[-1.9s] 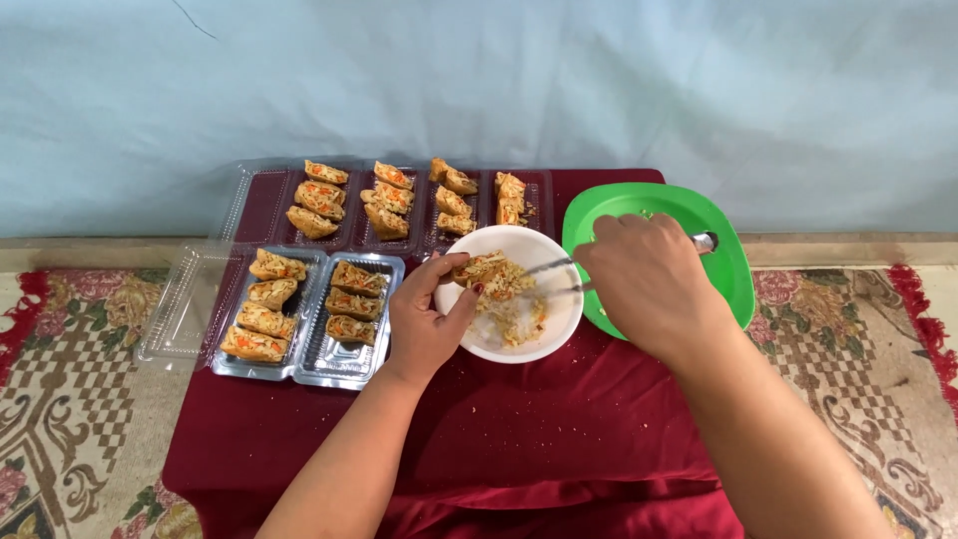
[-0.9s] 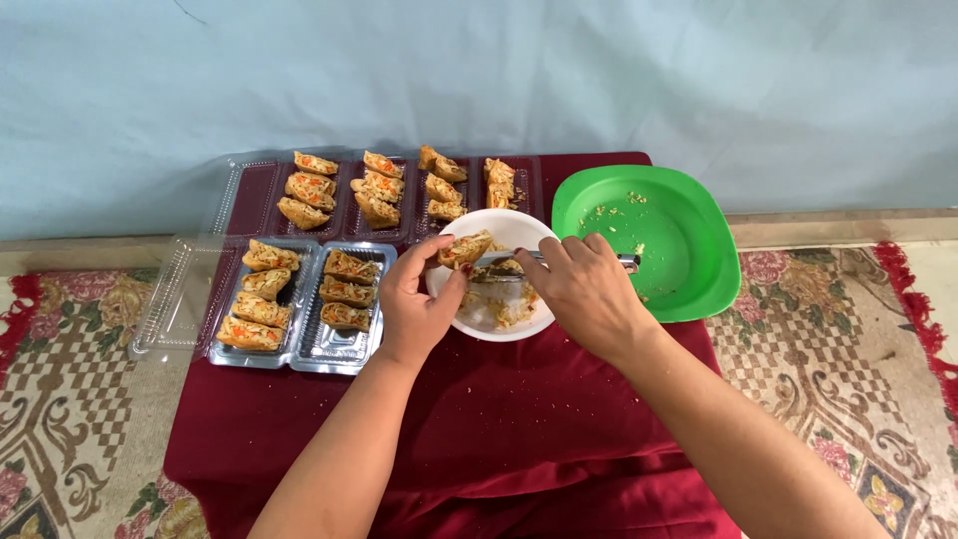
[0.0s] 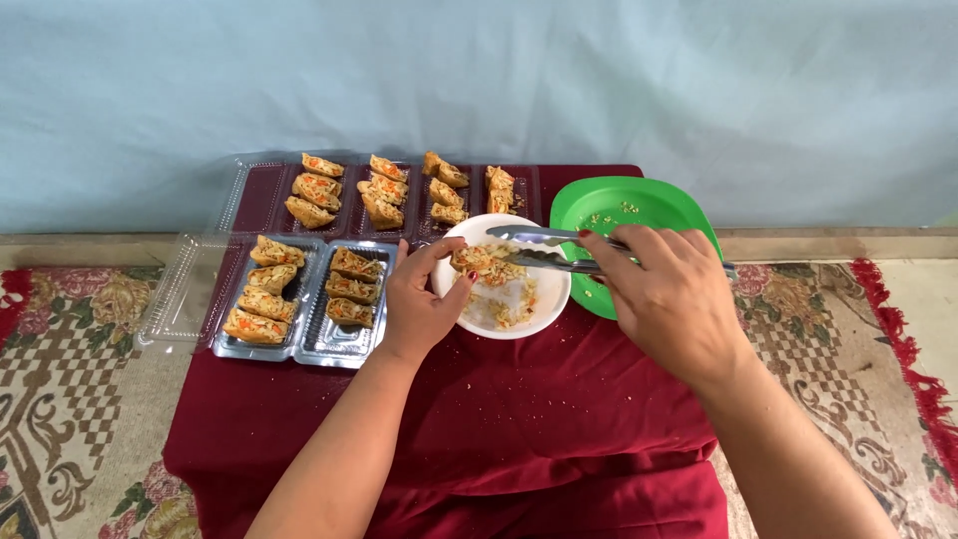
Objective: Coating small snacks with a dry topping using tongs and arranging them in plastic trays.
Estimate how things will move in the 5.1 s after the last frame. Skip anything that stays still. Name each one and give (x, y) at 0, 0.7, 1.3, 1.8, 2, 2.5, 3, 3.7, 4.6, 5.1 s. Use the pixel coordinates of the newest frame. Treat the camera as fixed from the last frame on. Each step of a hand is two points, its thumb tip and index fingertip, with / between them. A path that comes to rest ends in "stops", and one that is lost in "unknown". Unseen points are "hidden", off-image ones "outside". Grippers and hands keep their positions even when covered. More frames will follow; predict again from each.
stuffed fried snack: (479, 262) (480, 266) (482, 266) (473, 271) (472, 268) (487, 273) (494, 274) (490, 276) (484, 271) (482, 279)
metal tongs: (584, 252) (567, 256) (572, 258) (562, 254) stops
left hand: (470, 278)/(463, 247) (472, 287)/(470, 246) (473, 284)/(470, 257) (472, 286)/(469, 251) (474, 289)/(467, 241) (481, 290)/(473, 263) (491, 294)/(485, 258) (491, 291)/(486, 261) (485, 287)/(480, 254) (488, 287)/(486, 275)
right hand: (607, 266)/(586, 243) (586, 276)/(572, 235) (581, 277)/(570, 248) (503, 292)/(478, 238) (489, 293)/(475, 257) (490, 287)/(489, 263) (493, 293)/(494, 266) (494, 298)/(498, 263) (497, 288)/(502, 259) (504, 284)/(502, 275)

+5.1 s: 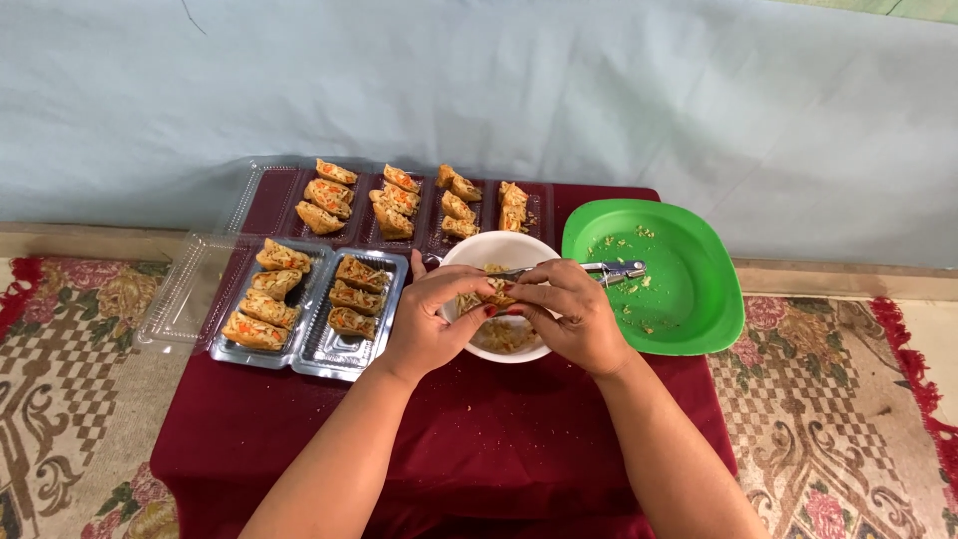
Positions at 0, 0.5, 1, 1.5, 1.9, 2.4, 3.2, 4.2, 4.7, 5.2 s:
left hand: (493, 305)/(492, 293) (493, 303)/(491, 296) (492, 308)/(492, 269) (493, 308)/(500, 274) (492, 305)/(495, 271) (489, 304)/(488, 275) (491, 306)/(492, 273) (493, 307)/(495, 278) (493, 306)/(488, 277) (491, 300)/(477, 282)
right hand: (511, 303)/(508, 293) (510, 304)/(513, 294) (506, 307)/(500, 281) (509, 309)/(501, 298) (506, 309)/(510, 276) (510, 299)/(514, 290) (503, 308)/(500, 298) (499, 312)/(492, 297) (508, 305)/(513, 259) (511, 289)/(517, 245)

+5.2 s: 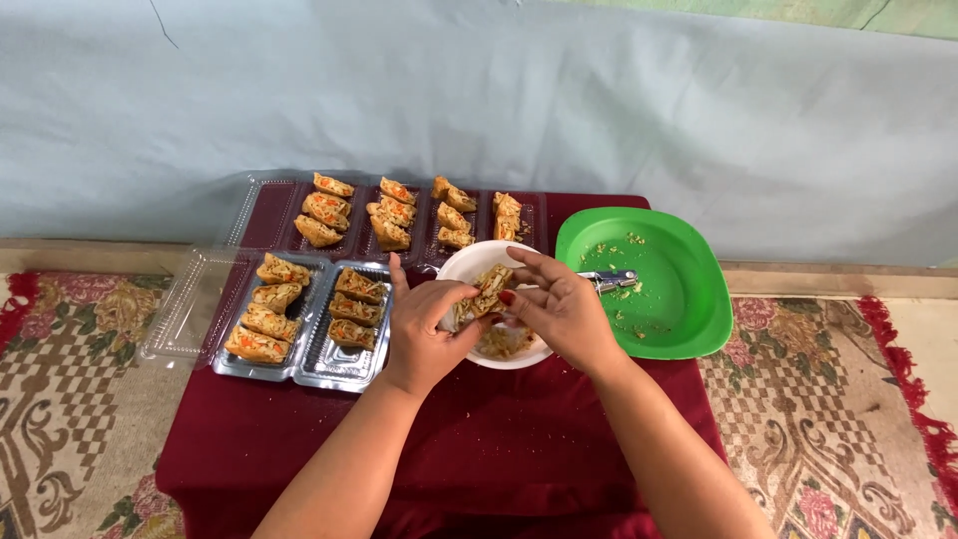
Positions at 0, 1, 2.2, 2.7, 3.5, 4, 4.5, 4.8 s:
stuffed fried snack: (485, 292) (501, 298) (484, 308) (489, 314) (488, 314) (468, 305) (335, 335) (329, 360)
left hand: (488, 310)/(475, 293) (498, 332)/(483, 269) (486, 327)/(475, 284) (476, 326)/(478, 286) (478, 330)/(480, 294) (453, 324)/(446, 290) (311, 355)/(312, 313) (310, 379)/(315, 348)
right hand: (507, 299)/(512, 256) (505, 298)/(503, 255) (487, 301)/(478, 283) (489, 307)/(484, 283) (500, 317)/(490, 285) (545, 291)/(543, 269) (535, 323)/(547, 318) (535, 324)/(543, 323)

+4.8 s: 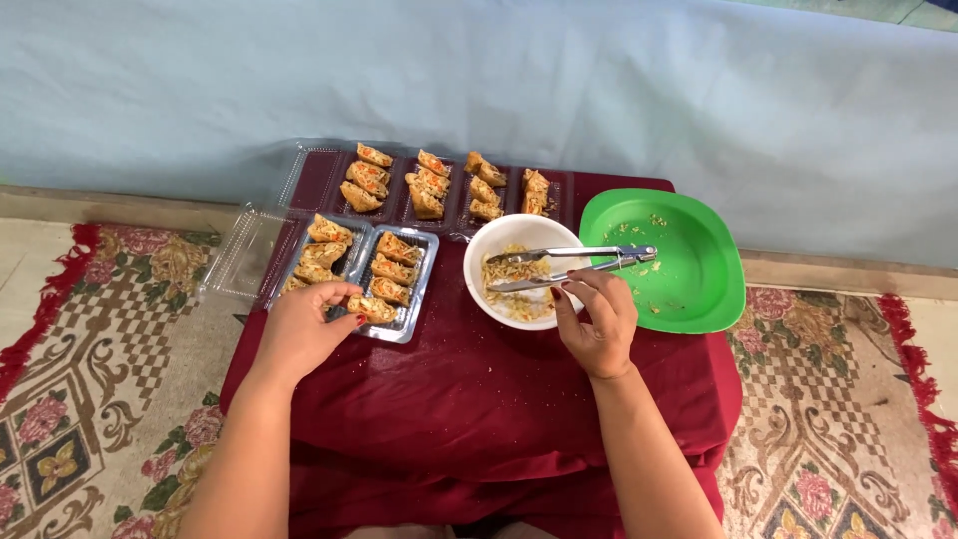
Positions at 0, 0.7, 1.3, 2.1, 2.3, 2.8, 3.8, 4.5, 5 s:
metal tongs: (570, 265) (570, 265) (570, 265) (570, 265) (570, 265) (570, 265) (570, 265) (578, 280) (613, 226)
green plastic plate: (662, 260) (662, 260) (662, 260) (675, 246) (725, 201) (615, 150) (541, 200) (478, 146) (493, 157)
left hand: (354, 325)/(358, 299) (420, 286)/(418, 281) (500, 204)/(537, 217) (485, 266)/(475, 240) (481, 265)/(475, 242) (475, 264)/(474, 234) (461, 256)/(458, 253) (419, 234)/(410, 235) (429, 239)/(420, 238)
right hand: (557, 288)/(565, 287) (561, 254)/(555, 251) (472, 268)/(458, 212) (723, 275)/(747, 272) (772, 250)/(811, 249) (691, 194)/(725, 181) (619, 227)/(658, 192) (584, 296)/(582, 258) (629, 242)/(626, 217)

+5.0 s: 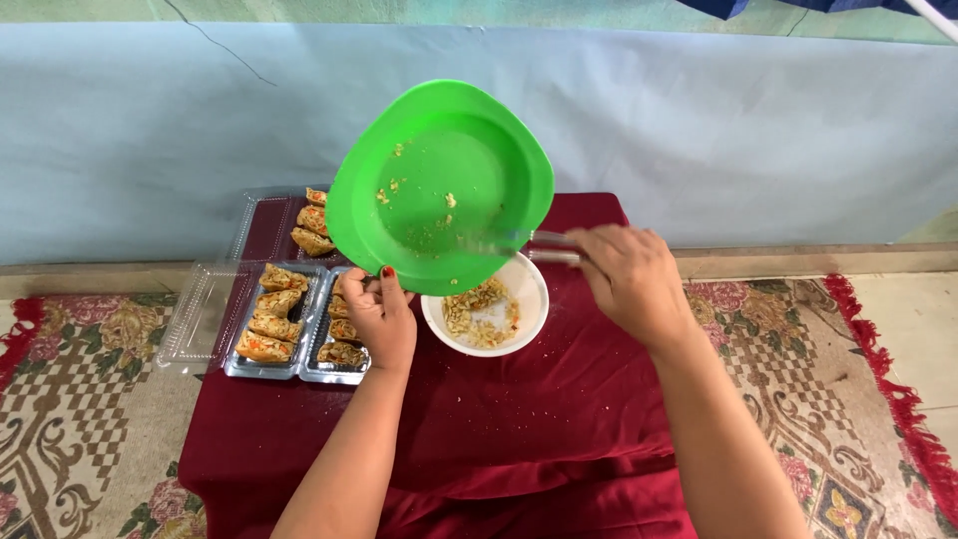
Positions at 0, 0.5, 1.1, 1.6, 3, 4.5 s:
metal tongs: (548, 247) (506, 225) (521, 204) (518, 217) (559, 262) (531, 263)
green plastic plate: (440, 189) (464, 201) (472, 207) (475, 210) (467, 207) (482, 225)
right hand: (575, 257)/(568, 233) (534, 236)/(530, 214) (560, 218)/(549, 197) (556, 233)/(547, 204) (577, 271)/(570, 251) (564, 277)/(547, 249)

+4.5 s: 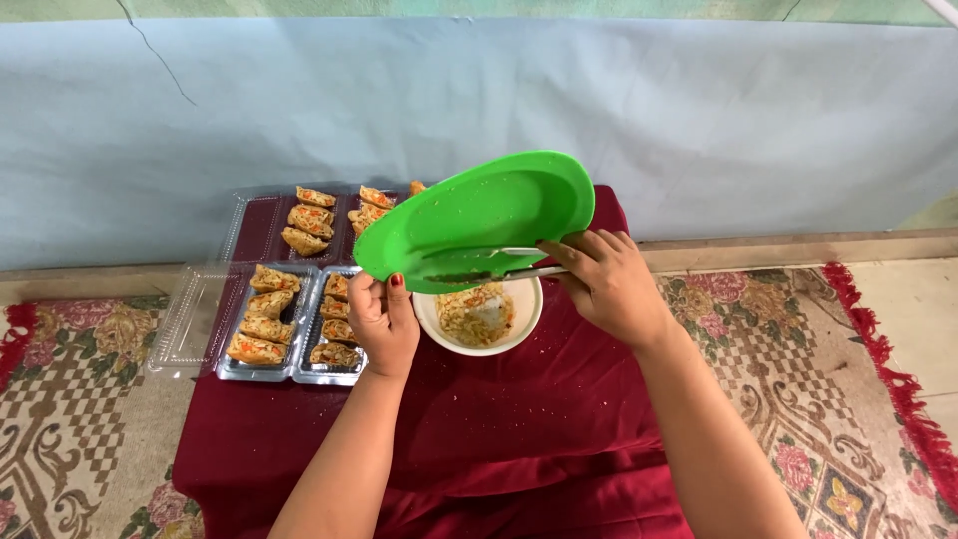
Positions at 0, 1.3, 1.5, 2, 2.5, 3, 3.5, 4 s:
metal tongs: (521, 262) (554, 264) (605, 210) (689, 211) (702, 252) (662, 254) (635, 251) (644, 247)
green plastic plate: (474, 222) (441, 200) (437, 178) (554, 184) (604, 220) (582, 233) stops
left hand: (393, 280)/(384, 276) (374, 280)/(359, 274) (380, 276)/(371, 270) (453, 258)/(449, 248) (420, 295)/(429, 287) (425, 310)/(417, 281) (427, 301)/(424, 317) (414, 309)/(420, 318)
right hand: (558, 273)/(541, 245) (578, 287)/(570, 249) (581, 262)/(598, 263) (626, 239)/(635, 246) (641, 271)/(659, 282) (627, 275)/(643, 293) (616, 274)/(616, 304) (625, 279)/(642, 293)

